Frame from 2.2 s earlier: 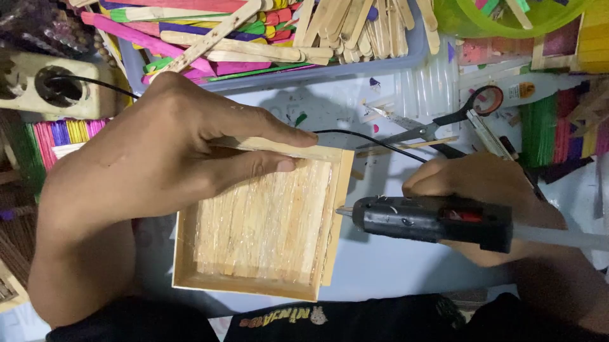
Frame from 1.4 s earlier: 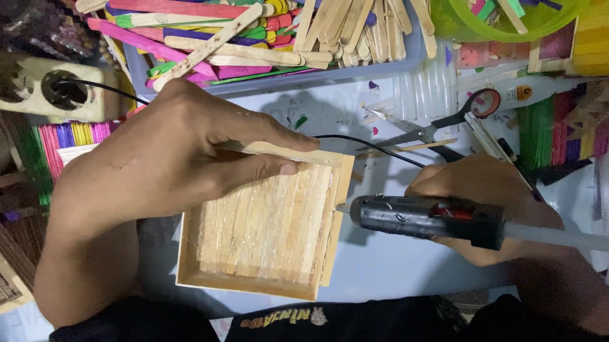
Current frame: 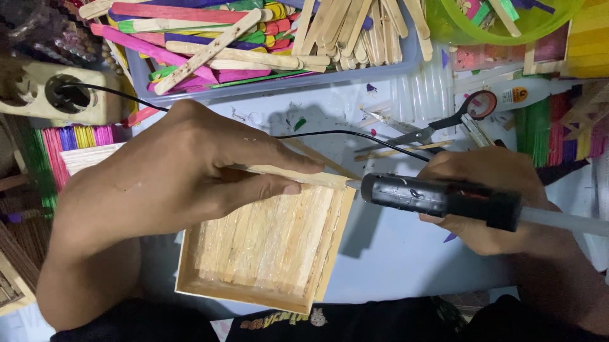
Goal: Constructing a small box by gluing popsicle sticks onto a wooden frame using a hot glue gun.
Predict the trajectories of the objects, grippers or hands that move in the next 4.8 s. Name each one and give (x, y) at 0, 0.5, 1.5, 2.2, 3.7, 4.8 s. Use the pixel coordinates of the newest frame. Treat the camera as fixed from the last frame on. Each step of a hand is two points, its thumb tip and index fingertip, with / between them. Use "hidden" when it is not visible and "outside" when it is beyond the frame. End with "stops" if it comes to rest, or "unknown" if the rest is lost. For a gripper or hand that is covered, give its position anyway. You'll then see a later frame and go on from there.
popsicle stick box: (264, 236) (267, 228) (271, 221) (273, 217) (269, 220) (266, 222)
left hand: (291, 194)/(322, 169) (294, 191)/(328, 167) (297, 192)/(324, 166) (297, 194)/(320, 164) (294, 188)/(314, 168) (294, 188)/(310, 172)

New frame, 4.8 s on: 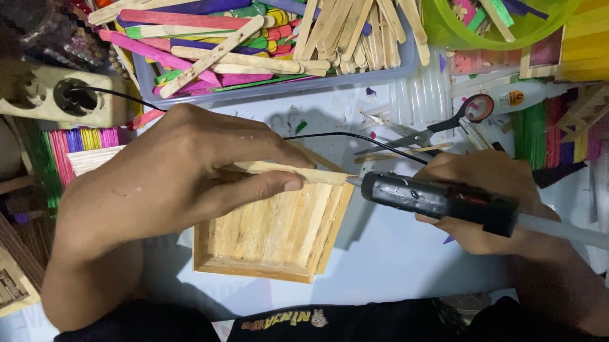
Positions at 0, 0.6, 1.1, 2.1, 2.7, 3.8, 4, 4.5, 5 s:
black hot glue gun: (438, 200) (439, 201) (436, 201) (431, 209) (419, 234) (419, 234) (414, 243) (426, 222) (447, 203)
left hand: (295, 188)/(310, 172) (295, 188)/(305, 175) (296, 189)/(305, 173) (295, 189)/(304, 174) (292, 188)/(307, 164) (288, 186)/(300, 164) (288, 187)/(302, 160) (292, 188)/(301, 167) (294, 188)/(304, 176)
right hand: (418, 218)/(422, 193) (420, 219)/(436, 192) (419, 213)/(415, 186) (417, 226)/(428, 222) (421, 215)/(404, 217) (416, 222)/(399, 218) (413, 225)/(398, 220) (429, 217)/(428, 226) (417, 214)/(426, 202)

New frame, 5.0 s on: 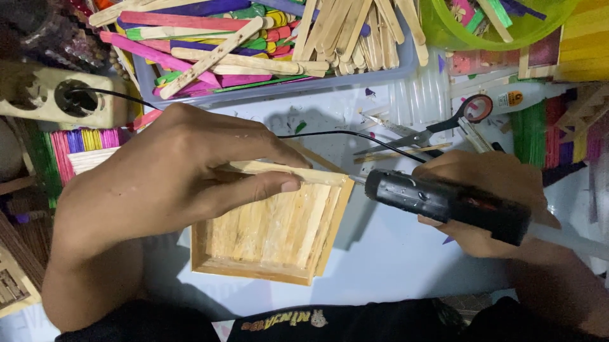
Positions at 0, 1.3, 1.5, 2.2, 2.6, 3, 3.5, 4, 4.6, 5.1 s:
popsicle stick box: (266, 222) (273, 194) (275, 179) (323, 109) (378, 157) (392, 184) (392, 186) (385, 184) (387, 151) (404, 130)
black hot glue gun: (445, 202) (424, 225) (428, 260) (346, 231) (357, 233) stops
left hand: (292, 188)/(303, 176) (290, 159)/(290, 143) (279, 151)/(279, 132) (278, 132)/(274, 62) (332, 180)/(354, 99) (330, 176)/(348, 80) (328, 176)/(350, 107) (324, 174)/(344, 102) (196, 52)/(217, 51) (342, 164)/(355, 103)
right hand: (416, 214)/(425, 202) (418, 228)/(417, 227) (421, 241)/(401, 227) (380, 227)/(332, 205) (457, 158)/(442, 113) (478, 145)/(482, 115) (477, 145)/(485, 102) (486, 150)/(508, 84) (472, 131)/(509, 93) (481, 132)/(542, 82)

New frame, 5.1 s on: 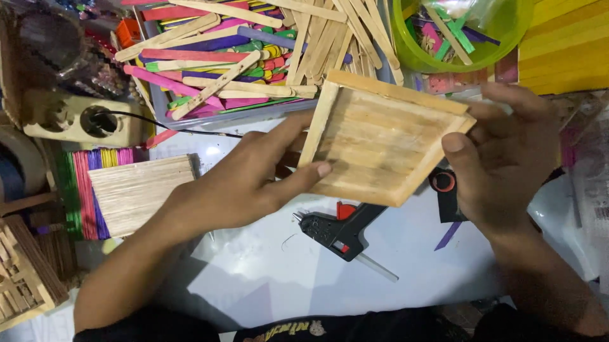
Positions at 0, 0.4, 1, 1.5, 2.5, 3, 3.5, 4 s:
popsicle stick box: (381, 141) (394, 144) (352, 77) (410, 124) (392, 123) (402, 122) (391, 136) (385, 203)
left hand: (325, 169)/(337, 118) (356, 201)/(357, 136) (303, 138)/(274, 61) (326, 167)/(318, 83) (233, 92)/(214, 95) (261, 128)/(250, 120) (257, 139)/(248, 152) (297, 169)/(300, 121)
right hand: (450, 141)/(496, 97) (371, 170)/(390, 153) (413, 212)/(388, 219) (444, 136)/(441, 132) (452, 149)/(462, 155) (459, 163)/(468, 150) (434, 164)/(464, 151) (425, 158)/(442, 169)

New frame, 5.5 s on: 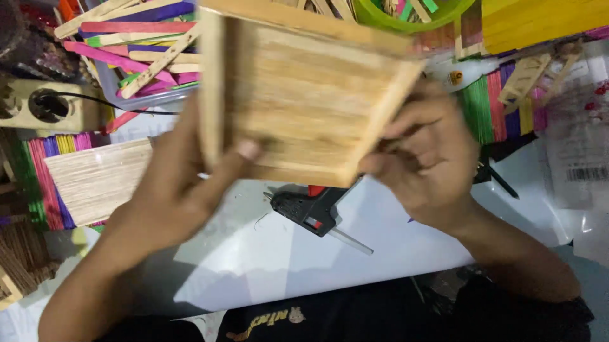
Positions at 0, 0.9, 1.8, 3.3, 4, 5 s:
popsicle stick box: (300, 95) (185, 188) stops
scissors with black and red handles: (390, 109) (390, 109) (390, 109) (390, 109) (390, 109) (381, 127)
plain popsicle stick: hidden (285, 151) (265, 132) (261, 161) (229, 83) (212, 91)
thin wooden sliver: hidden hidden hidden (293, 187) (330, 161) (355, 147)
left hand: (257, 150)/(251, 109) (128, 189)/(101, 147) (261, 160)/(261, 153) (291, 168)/(236, 161) (270, 142)/(197, 87) (178, 104)/(210, 80)
right hand: (367, 162)/(394, 132) (321, 160)/(310, 156) (352, 182)/(331, 172) (286, 200)/(279, 177) (330, 153)/(339, 176) (411, 138)/(381, 116)

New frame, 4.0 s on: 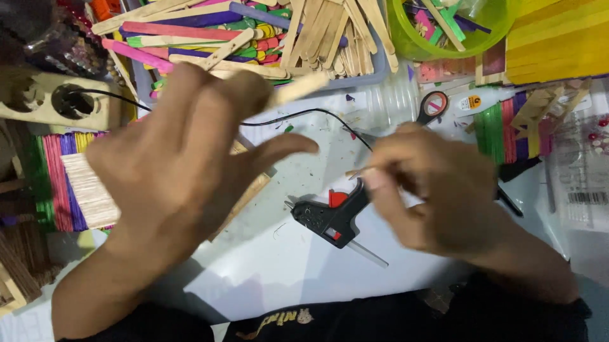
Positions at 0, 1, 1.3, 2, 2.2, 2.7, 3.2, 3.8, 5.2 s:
scissors with black and red handles: (423, 116) (403, 141) (419, 143) (440, 150) (441, 146) (470, 129) (349, 162) (352, 171) (354, 171)
plain popsicle stick: (293, 91) (262, 97) (257, 110) (258, 124) (266, 136) (297, 133) (304, 136) (315, 146) (321, 145)
thin wooden sliver: (360, 172) (386, 159) (386, 159) (386, 159) (386, 159) (386, 159) hidden hidden hidden
cream utility knife: hidden hidden (455, 135) (470, 149) (469, 146) (455, 133) stops
left hand: (324, 151)/(255, 92) (232, 108)/(264, 87) (233, 122)/(251, 102) (256, 132)/(268, 109) (262, 138)/(276, 127) (288, 157)/(303, 128) (293, 157)/(315, 118) (303, 161)/(328, 137) (309, 160)/(331, 138)
right hand: (369, 164)/(374, 187) (430, 153)/(403, 131) (455, 159)/(423, 124) (459, 164)/(439, 137) (455, 158)/(444, 130) (435, 186)/(429, 170) (356, 224)/(335, 149) (355, 231)/(345, 128) (354, 226)/(346, 139)

